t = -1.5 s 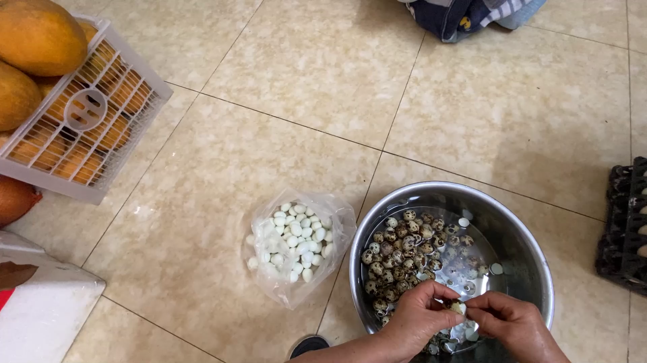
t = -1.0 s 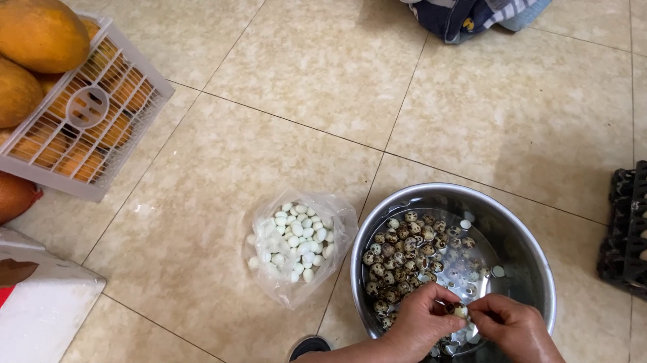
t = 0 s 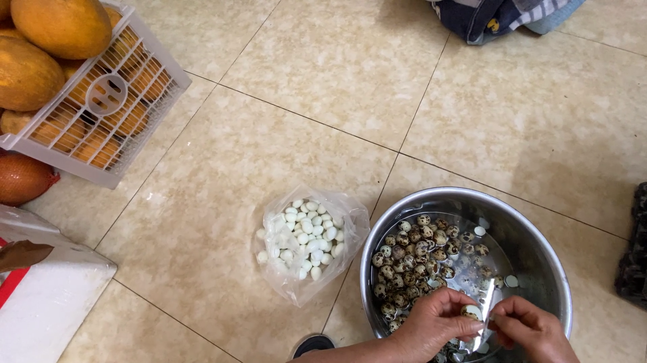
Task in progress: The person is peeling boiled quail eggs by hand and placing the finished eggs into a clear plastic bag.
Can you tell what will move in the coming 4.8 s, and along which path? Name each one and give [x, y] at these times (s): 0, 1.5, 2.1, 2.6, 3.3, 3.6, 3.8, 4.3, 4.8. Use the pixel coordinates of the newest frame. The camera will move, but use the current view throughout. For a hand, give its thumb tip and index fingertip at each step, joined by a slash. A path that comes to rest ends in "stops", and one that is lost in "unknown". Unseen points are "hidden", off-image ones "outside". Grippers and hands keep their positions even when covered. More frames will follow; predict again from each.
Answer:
quail egg: [471, 314] [469, 327] [457, 316] [450, 312] [458, 318] [462, 316] [476, 325] [472, 310] [472, 305]
left hand: [474, 327]/[471, 310] [472, 342]/[470, 323] [461, 332]/[459, 314] [453, 324]/[451, 305] [459, 332]/[459, 316] [464, 333]/[462, 314] [476, 341]/[478, 319] [475, 327]/[477, 302] [475, 317]/[479, 288]
right hand: [500, 318]/[495, 322] [487, 339]/[485, 337] [468, 330]/[467, 322] [466, 317]/[461, 319] [478, 321]/[469, 324] [484, 331]/[481, 324] [497, 339]/[494, 332] [491, 321]/[488, 320] [498, 310]/[496, 311]

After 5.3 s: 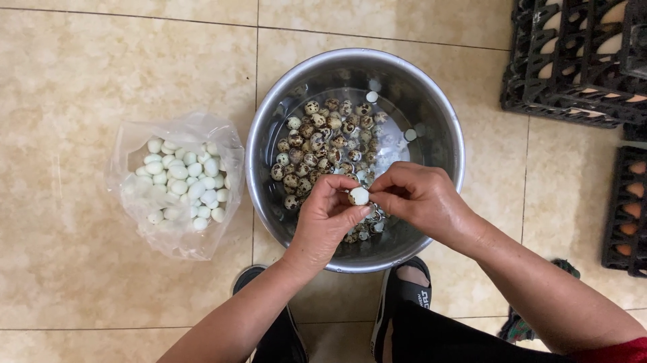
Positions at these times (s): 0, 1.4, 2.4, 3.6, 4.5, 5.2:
right hand: [376, 199]/[373, 194] [381, 191]/[378, 193] [384, 202]/[380, 205] [384, 202]/[380, 199] [391, 198]/[387, 200] [381, 197]/[381, 200]

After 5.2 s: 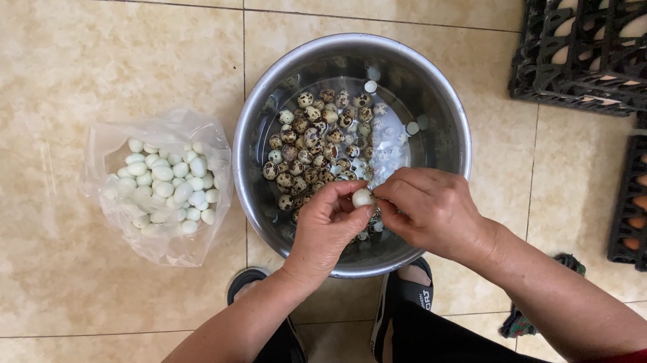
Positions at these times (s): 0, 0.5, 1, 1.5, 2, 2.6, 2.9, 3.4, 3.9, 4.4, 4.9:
quail egg: [363, 199] [365, 200] [363, 198] [364, 201] [371, 199] [345, 183] [349, 189] [355, 194] [359, 196] [362, 199] [363, 201]
left hand: [371, 211]/[364, 186] [374, 214]/[367, 190] [373, 212]/[367, 186] [375, 212]/[367, 193] [376, 214]/[374, 181] [340, 190]/[339, 176] [345, 192]/[346, 181] [355, 197]/[353, 190] [363, 199]/[357, 194] [364, 205]/[362, 188] [368, 211]/[365, 190]
right hand: [380, 192]/[380, 195] [384, 191]/[387, 199] [385, 199]/[384, 195] [381, 192]/[384, 202] [399, 181]/[397, 188] [412, 188]/[409, 193] [385, 195]/[385, 185] [366, 193]/[372, 191] [375, 184]/[381, 199] [401, 177]/[400, 177] [383, 196]/[380, 193]

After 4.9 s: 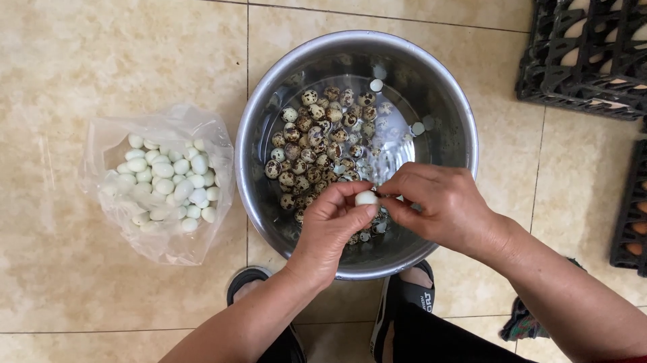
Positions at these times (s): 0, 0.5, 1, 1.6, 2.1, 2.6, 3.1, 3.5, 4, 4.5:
quail egg: [367, 200] [369, 201] [378, 201] [370, 196] [370, 197] [368, 196] [367, 196] [385, 186] [399, 179] [403, 163]
left hand: [372, 210]/[369, 189] [376, 211]/[371, 190] [379, 215]/[378, 187] [371, 207]/[368, 185] [374, 211]/[365, 189] [363, 198]/[370, 184] [352, 196]/[368, 196] [325, 187]/[338, 183] [321, 191]/[327, 183] [341, 220]/[348, 210]
right hand: [388, 195]/[385, 192] [384, 192]/[390, 202] [411, 177]/[410, 180] [395, 194]/[393, 185] [390, 197]/[383, 191] [402, 184]/[395, 183] [362, 213]/[357, 187] [408, 179]/[403, 175] [404, 182]/[399, 171] [407, 177]/[395, 144]

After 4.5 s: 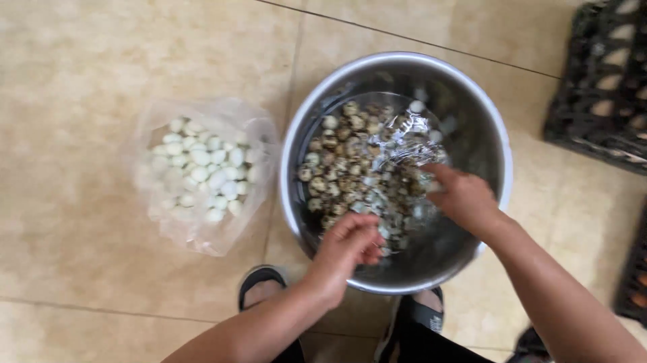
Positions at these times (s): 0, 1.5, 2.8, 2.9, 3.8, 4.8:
left hand: [371, 232]/[378, 223] [386, 247]/[393, 239] [374, 245]/[382, 233] [367, 247]/[370, 243] [383, 265]/[381, 244] [384, 260]/[372, 232]
right hand: [435, 201]/[426, 168] [425, 204]/[428, 193] [393, 217]/[388, 205] [401, 214]/[399, 193] [407, 231]/[399, 223] [389, 249]/[382, 230]

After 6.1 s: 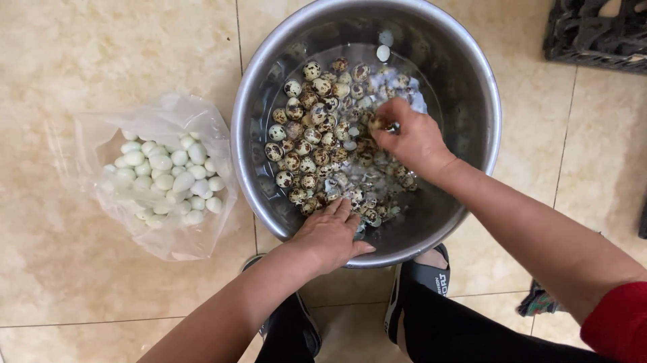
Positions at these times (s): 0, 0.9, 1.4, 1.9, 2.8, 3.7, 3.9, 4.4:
left hand: [372, 240]/[356, 217] [374, 243]/[351, 216] [377, 239]/[356, 213] [369, 240]/[341, 209] [374, 239]/[356, 205] [388, 232]/[372, 198] [387, 231]/[369, 203] [388, 241]/[367, 221]
right hand: [371, 136]/[379, 115] [333, 187]/[335, 187] [331, 167]/[335, 155] [327, 178]/[301, 176] [382, 156]/[360, 146] [401, 181]/[392, 172] [393, 194]/[380, 185] [400, 195]/[393, 188]

